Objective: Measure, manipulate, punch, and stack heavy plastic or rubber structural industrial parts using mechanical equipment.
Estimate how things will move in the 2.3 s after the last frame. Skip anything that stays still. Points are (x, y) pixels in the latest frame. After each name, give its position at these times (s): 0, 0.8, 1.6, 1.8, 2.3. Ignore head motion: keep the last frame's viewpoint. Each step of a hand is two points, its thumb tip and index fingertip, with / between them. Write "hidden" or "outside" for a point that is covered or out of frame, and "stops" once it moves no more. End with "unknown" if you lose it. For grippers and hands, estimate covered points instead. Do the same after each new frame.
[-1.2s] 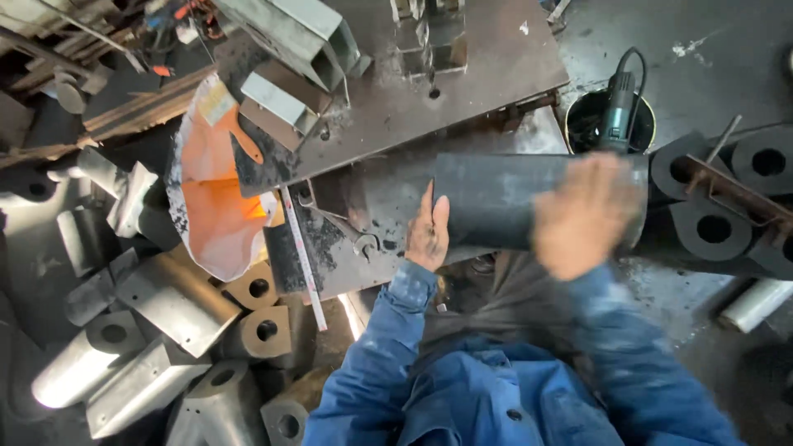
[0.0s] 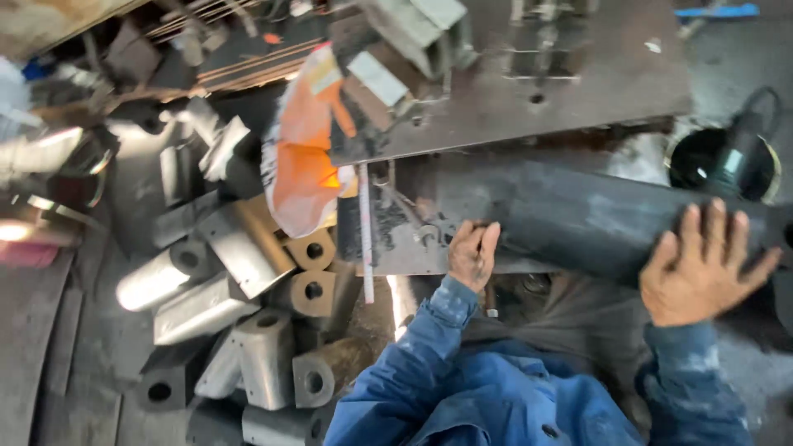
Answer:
long black rubber block: (617, 225) (613, 223) (627, 225) (625, 227) (636, 234)
white measuring tape strip: (367, 233) (367, 233) (363, 228) (323, 267) (566, 216)
left hand: (495, 228)/(493, 229) (450, 225)/(447, 216) (364, 289)/(370, 294) (362, 347)/(365, 342) (462, 262)/(465, 253)
right hand: (664, 238)/(686, 218) (655, 235)/(665, 213) (670, 243)/(681, 226) (669, 242)/(682, 227) (699, 243)/(738, 220)

